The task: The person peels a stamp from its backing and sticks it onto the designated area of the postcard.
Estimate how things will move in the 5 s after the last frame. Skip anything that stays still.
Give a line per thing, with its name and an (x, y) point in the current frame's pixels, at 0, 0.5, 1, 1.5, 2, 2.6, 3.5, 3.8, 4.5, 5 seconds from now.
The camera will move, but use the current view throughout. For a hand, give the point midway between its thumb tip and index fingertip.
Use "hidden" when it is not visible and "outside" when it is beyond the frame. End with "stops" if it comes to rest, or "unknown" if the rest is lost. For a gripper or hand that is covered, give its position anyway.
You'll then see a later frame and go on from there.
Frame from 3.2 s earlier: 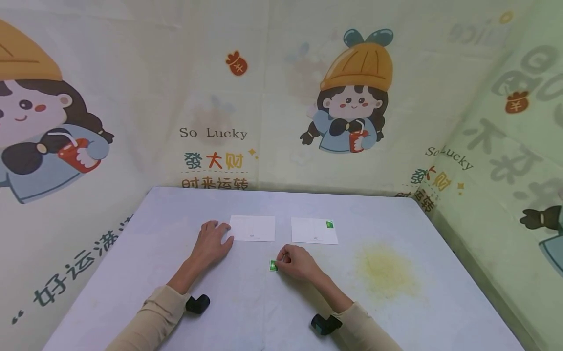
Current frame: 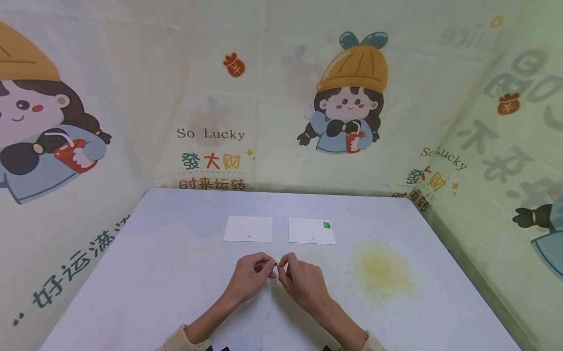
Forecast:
small translucent stamp backing: hidden hidden hidden hidden hidden (285, 265) (283, 306) stops

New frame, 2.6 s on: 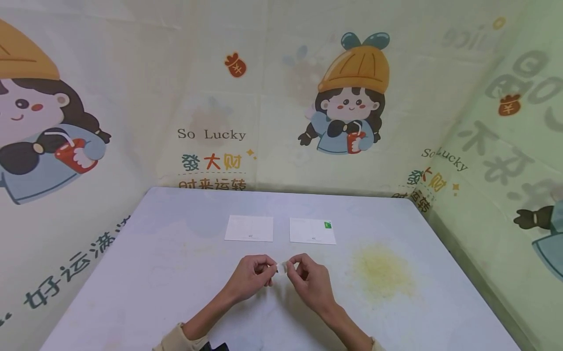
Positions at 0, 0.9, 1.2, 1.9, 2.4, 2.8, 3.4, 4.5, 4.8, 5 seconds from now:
green postage stamp: (281, 267) (280, 265) (279, 266) (274, 274) (274, 273) (280, 265) (284, 262) (278, 249) (278, 244) (277, 242)
small translucent stamp backing: (286, 266) (284, 307) stops
left hand: (277, 274) (275, 272) (274, 272) (272, 275) (272, 275) (270, 268) (266, 256) (236, 238) (233, 235) (231, 234)
right hand: (287, 269) (292, 267) (287, 271) (277, 281) (278, 280) (282, 273) (284, 264) (281, 249) (279, 245) (279, 242)

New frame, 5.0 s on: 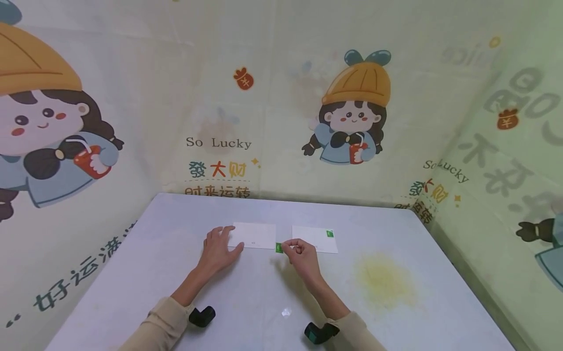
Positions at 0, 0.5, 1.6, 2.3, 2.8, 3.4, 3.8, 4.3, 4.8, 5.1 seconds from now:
green postage stamp: (280, 248) (277, 241) (275, 233) (274, 229) stops
right hand: (282, 248) (279, 241) (277, 233) (276, 229) stops

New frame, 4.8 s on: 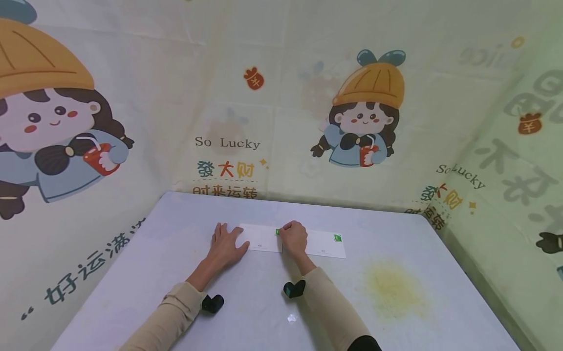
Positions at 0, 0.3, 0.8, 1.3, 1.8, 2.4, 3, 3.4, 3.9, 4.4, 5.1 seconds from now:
right hand: (282, 233) (283, 229) (284, 229) (281, 232) (278, 234) (270, 238) unknown

